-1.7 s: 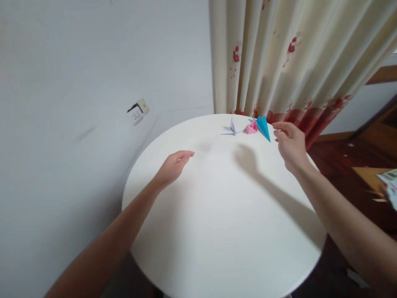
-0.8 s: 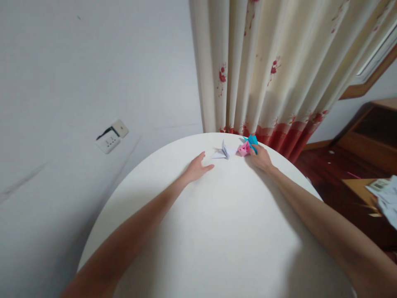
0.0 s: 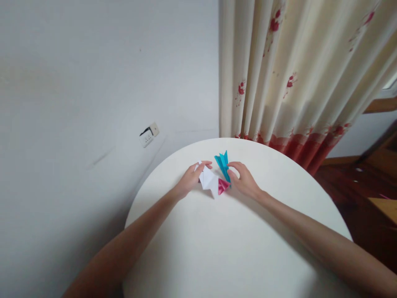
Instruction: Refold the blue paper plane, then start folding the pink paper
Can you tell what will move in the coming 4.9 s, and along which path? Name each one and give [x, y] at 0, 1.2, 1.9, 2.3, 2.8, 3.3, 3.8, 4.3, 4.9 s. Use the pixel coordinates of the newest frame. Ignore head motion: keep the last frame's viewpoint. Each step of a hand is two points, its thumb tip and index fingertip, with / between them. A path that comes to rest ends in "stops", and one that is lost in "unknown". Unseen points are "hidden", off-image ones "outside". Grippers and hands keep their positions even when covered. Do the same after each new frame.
white origami paper: [209, 180] [238, 197] [233, 197] [231, 218] [226, 215] [231, 207] [230, 194] [230, 195] [229, 202]
pink origami paper: [223, 186] hidden hidden hidden hidden hidden hidden hidden [215, 221]
blue paper plane: [223, 165] [226, 183] stops
left hand: [208, 163]/[213, 165] [237, 199]/[236, 199] [230, 197]/[228, 185] [223, 188]/[223, 192] [227, 201]/[225, 185] [230, 201]/[234, 186] [230, 203]/[231, 181] [225, 200]/[227, 180] [222, 195]/[220, 199]
right hand: [229, 170]/[225, 167] [240, 187]/[238, 188] [239, 191]/[239, 185] [231, 204]/[231, 205] [230, 206]/[226, 197] [235, 195]/[235, 198] [233, 198]/[235, 202] [235, 198]/[234, 204] [236, 196]/[235, 191]

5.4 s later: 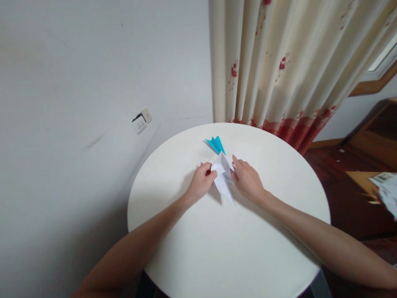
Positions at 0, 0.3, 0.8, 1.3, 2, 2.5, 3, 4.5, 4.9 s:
white origami paper: [222, 174] [223, 166] [231, 155] [220, 154] [224, 163] [225, 157] [219, 158] [220, 165] [217, 166]
left hand: [216, 172]/[214, 177] [211, 169]/[211, 172] [208, 160]/[204, 163] [218, 171]/[218, 170] [209, 166]/[215, 169] [219, 173]/[220, 162] [216, 169]/[216, 163] [203, 160]/[203, 163] [202, 159]/[202, 163]
right hand: [233, 171]/[230, 159] [241, 165]/[238, 167] [247, 155]/[246, 156] [236, 162]/[235, 163] [228, 174]/[223, 170] [232, 167]/[227, 167] [226, 170]/[223, 166] [242, 156]/[240, 151] [231, 167]/[232, 168]

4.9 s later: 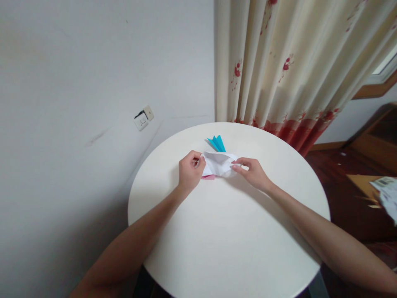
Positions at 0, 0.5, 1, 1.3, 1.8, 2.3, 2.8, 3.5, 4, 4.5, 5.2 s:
white origami paper: [218, 164] [217, 164] [208, 150] [176, 144] [168, 143] [170, 172] [170, 162] [174, 155] stops
pink origami paper: [209, 177] [209, 177] [209, 177] [209, 177] [209, 177] [209, 177] [209, 177] [212, 156] [229, 159] stops
left hand: [203, 157]/[203, 161] [200, 162]/[196, 165] unknown
right hand: [232, 166]/[233, 167] [237, 166]/[237, 167] [233, 174]/[228, 175] [230, 176]/[223, 172] [231, 174]/[224, 171] [228, 177]/[221, 175] [224, 182]/[217, 180] [220, 172]/[219, 176] [223, 177]/[223, 181] [221, 175]/[228, 183] [230, 172]/[229, 177]

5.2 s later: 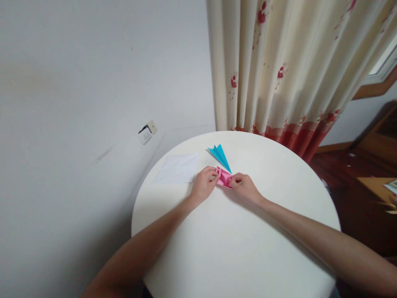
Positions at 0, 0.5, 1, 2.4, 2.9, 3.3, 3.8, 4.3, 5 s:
pink origami paper: [224, 178] [223, 172] [215, 168] [218, 172] [219, 170] [224, 173] [213, 175] [215, 181] [228, 177]
left hand: [219, 175]/[221, 178] [215, 169]/[215, 169] [204, 164]/[204, 164] [212, 168]/[210, 171] [213, 168]/[210, 171] [221, 173]/[216, 166] [214, 170]/[215, 174] [213, 173]/[215, 174] [221, 173]/[223, 173]
right hand: [232, 182]/[232, 188] [232, 177]/[234, 181] [234, 176]/[235, 180] [227, 184]/[231, 190] [236, 173]/[236, 178] [230, 178]/[232, 184] [227, 180]/[229, 180] [219, 193]/[223, 197] [234, 169]/[235, 176]

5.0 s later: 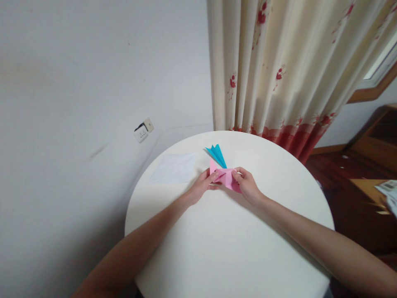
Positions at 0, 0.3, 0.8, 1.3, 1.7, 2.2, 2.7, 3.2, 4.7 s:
pink origami paper: [225, 177] [225, 177] [221, 174] [212, 173] [209, 173] [227, 176] [224, 181] [222, 187] [225, 168]
left hand: [218, 173]/[220, 173] [221, 177]/[216, 172] [212, 168]/[211, 170] [206, 164]/[204, 168] [208, 164]/[207, 166] [217, 171]/[215, 165] [221, 177]/[220, 172] [221, 180]/[224, 171] [213, 168]/[209, 170]
right hand: [232, 169]/[232, 176] [233, 169]/[234, 175] [234, 169]/[235, 172] [232, 170]/[230, 168] [222, 186]/[220, 175] [230, 179]/[229, 184] [225, 185]/[225, 190] [225, 184]/[224, 191] [238, 167]/[238, 177]

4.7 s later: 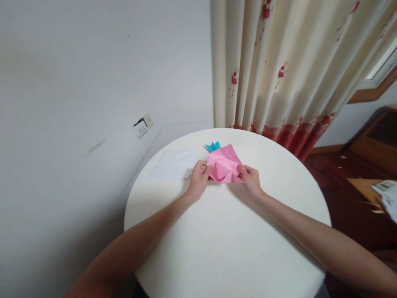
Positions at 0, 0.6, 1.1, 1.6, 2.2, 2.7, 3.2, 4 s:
pink origami paper: [225, 165] [228, 166] [225, 164] [226, 161] [231, 161] [226, 162] [230, 166] [222, 173]
left hand: [213, 165]/[209, 167] [220, 173]/[217, 172] [206, 162]/[205, 167] [222, 174]/[218, 170] [217, 173]/[214, 160] [223, 178]/[217, 164] [221, 177]/[217, 163] [211, 169]/[211, 171]
right hand: [238, 165]/[238, 175] [235, 167]/[237, 172] [239, 165]/[239, 169] [240, 168]/[240, 164] [240, 169]/[244, 167] [233, 169]/[238, 169] [230, 178]/[232, 176] [240, 171]/[233, 161]

